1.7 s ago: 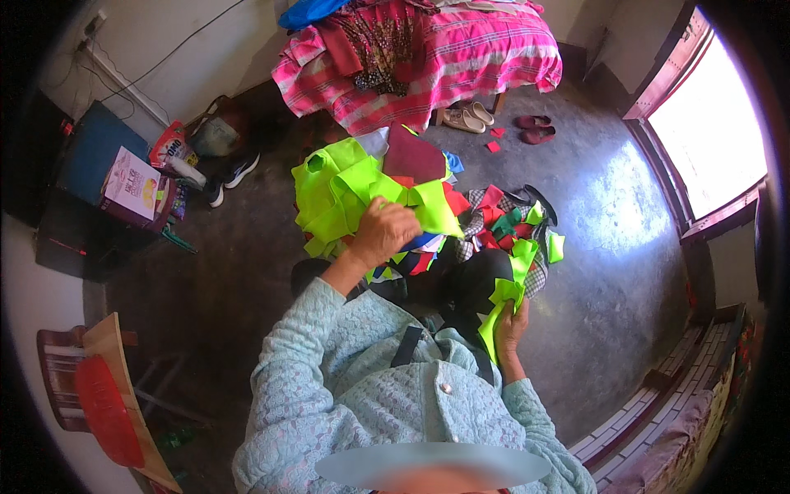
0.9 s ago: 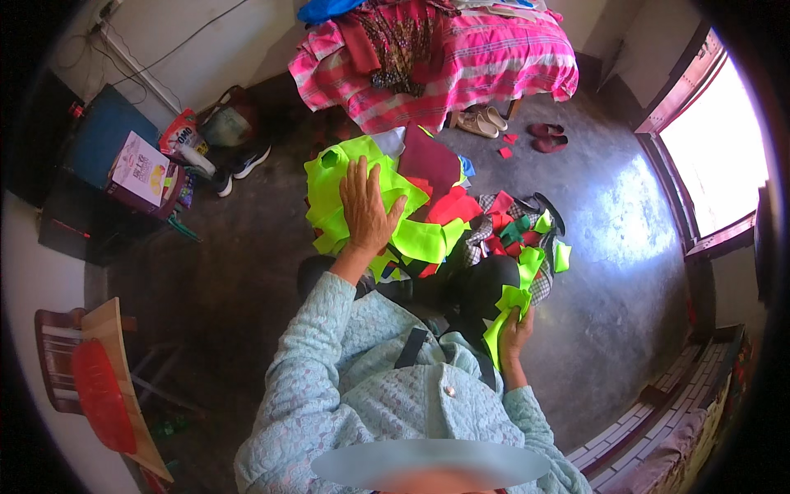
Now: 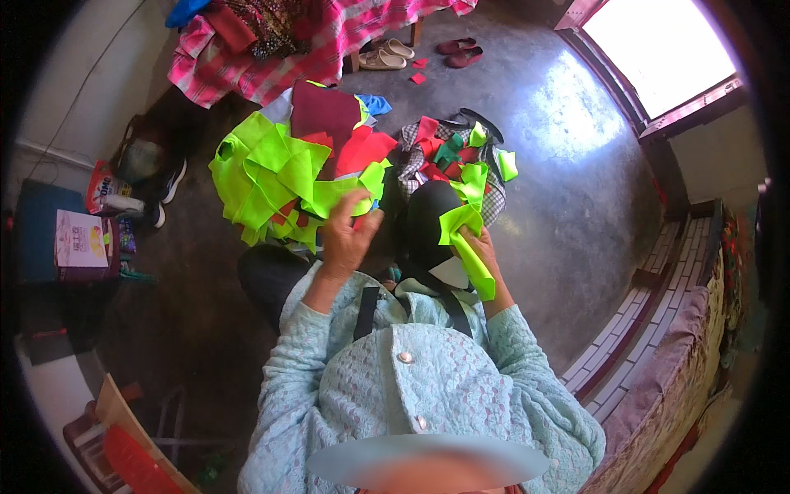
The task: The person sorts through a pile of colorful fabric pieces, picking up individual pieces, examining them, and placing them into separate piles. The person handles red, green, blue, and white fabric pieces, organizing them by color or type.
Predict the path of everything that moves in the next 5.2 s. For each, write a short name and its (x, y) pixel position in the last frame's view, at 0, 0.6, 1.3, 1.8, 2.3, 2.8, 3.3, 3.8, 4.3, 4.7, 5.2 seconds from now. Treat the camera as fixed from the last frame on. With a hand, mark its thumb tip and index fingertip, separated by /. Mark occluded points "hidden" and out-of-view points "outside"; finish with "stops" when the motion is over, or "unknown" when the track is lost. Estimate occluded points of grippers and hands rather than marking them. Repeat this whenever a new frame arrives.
long neon green fabric piece: (469, 253) (425, 247) (345, 168) (310, 117) (320, 129) stops
white triangular fabric piece: (449, 272) (448, 273) (446, 275) (446, 273) (448, 271) (457, 267) (450, 273) (476, 226) (448, 211) (448, 215) (465, 193)
left hand: (381, 214)/(369, 193) (379, 209)/(386, 204) (331, 123)/(339, 127) (253, 68)/(249, 67) (315, 147)/(298, 124) unknown
right hand: (461, 227)/(456, 222) (451, 224)/(443, 222) (445, 231)/(440, 229) (447, 231)/(443, 228) (458, 224)/(452, 221) (485, 223)/(478, 218) (448, 284)/(454, 261) (481, 218)/(470, 217) (470, 195)/(438, 191) (461, 202)/(438, 192) (468, 199)/(466, 181)

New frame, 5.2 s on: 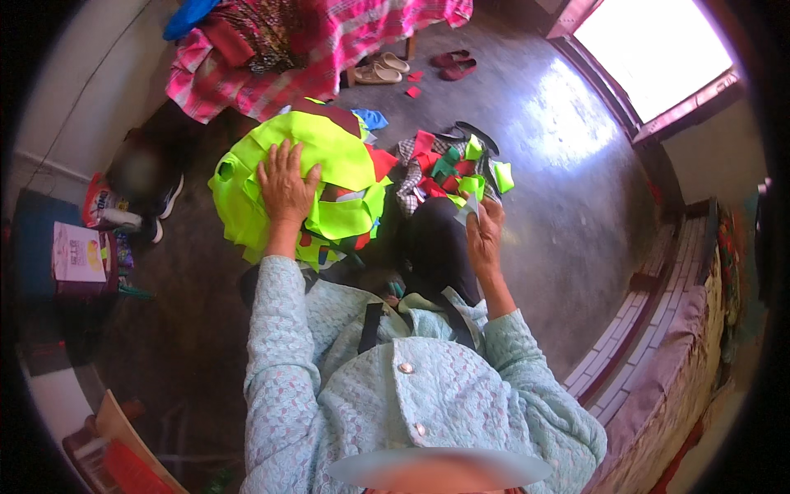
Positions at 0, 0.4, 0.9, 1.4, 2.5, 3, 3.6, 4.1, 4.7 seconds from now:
white triangular fabric piece: (468, 211) (420, 216) (343, 168) (339, 178) stops
bunch of multicolored fabric scraps: hidden hidden hidden hidden (467, 215) (467, 215) (472, 209) (496, 203) (523, 167)
left hand: (318, 165)/(299, 143) (325, 165)/(303, 142) (323, 165)/(305, 143) (320, 165)/(307, 145) (309, 181)/(292, 155) (303, 188)/(285, 161) (302, 194)/(278, 172) (306, 189)/(288, 161) (314, 179)/(295, 152)
right hand: (470, 216)/(467, 198) (420, 192)/(414, 182) (348, 155)/(350, 134) (338, 167)/(346, 138) (465, 240)/(463, 237) (471, 219)/(484, 219) (457, 218)/(469, 211) (489, 213)/(492, 214) (550, 170)/(544, 162)

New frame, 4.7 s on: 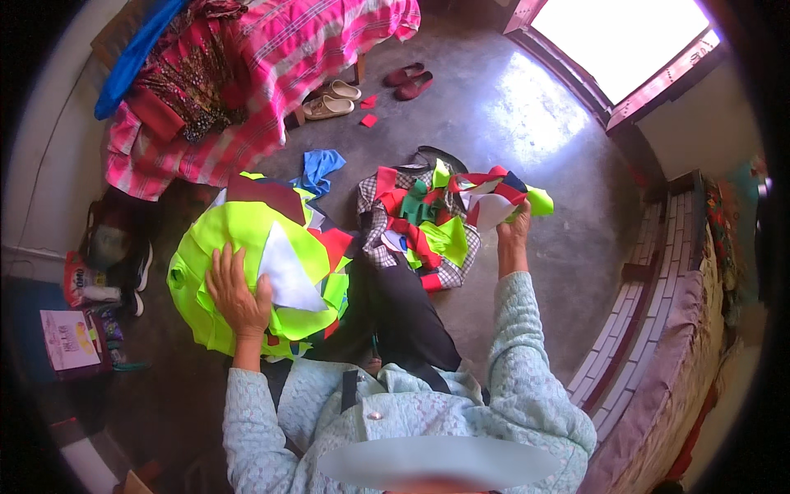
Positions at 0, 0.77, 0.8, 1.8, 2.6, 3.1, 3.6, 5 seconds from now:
bunch of multicolored fabric scraps: (494, 198) (462, 251) (455, 260) (400, 301) (415, 300) (411, 291) (408, 285) (400, 296)
angular neon green fabric piece: hidden hidden hidden (391, 277) (372, 275) (353, 280) (192, 231) (234, 234)
wide neon green fabric piece: hidden hidden hidden hidden (414, 282) (429, 278) (431, 272) (419, 283)
long white fabric strip: (490, 212) hidden hidden hidden hidden (404, 300) (403, 292) (394, 304)
left hand: (265, 276)/(239, 249) (271, 267)/(243, 243) (270, 266)/(243, 243) (411, 324)/(388, 308) (361, 310)/(364, 285) (319, 318)/(324, 293) (172, 282)/(168, 265) (372, 329)/(355, 320)
right hand: (524, 195)/(517, 186) (474, 240)/(474, 225) (465, 249)/(466, 234) (397, 308)/(404, 284) (399, 305)/(408, 285) (416, 299)/(411, 283) (417, 294)/(418, 282) (406, 305)/(411, 284)

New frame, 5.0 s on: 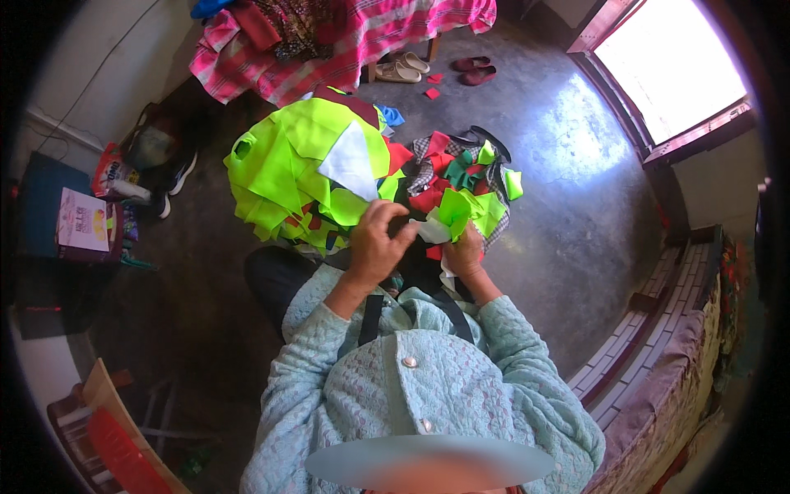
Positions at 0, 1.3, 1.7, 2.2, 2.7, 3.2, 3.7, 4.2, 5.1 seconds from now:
bunch of multicolored fabric scraps: (439, 220) (432, 235) (441, 234) (436, 218) (437, 222) (435, 220) (433, 221) (437, 229) (432, 239)
wide neon green fabric piece: (459, 210) (435, 210) (442, 201) (414, 140) (366, 75) (325, 117) stops
long white fabric strip: (431, 230) (419, 240) (436, 237) (447, 225) (446, 225) (444, 224) (441, 225) (443, 220) (411, 210)
left hand: (416, 225)/(403, 214) (428, 196)/(432, 203) (443, 181)/(435, 187) (412, 134)/(420, 141) (336, 54)/(354, 56) (294, 122)/(271, 108) (377, 180)/(367, 161) (435, 238)/(434, 224) (382, 182)/(382, 188)
right hand: (440, 234)/(451, 214) (441, 244)/(424, 231) (451, 241)/(444, 228) (451, 240)/(456, 232) (449, 240)/(454, 230) (450, 240)/(454, 230) (455, 242)/(451, 228) (445, 238)/(451, 223) (443, 237)/(448, 226)

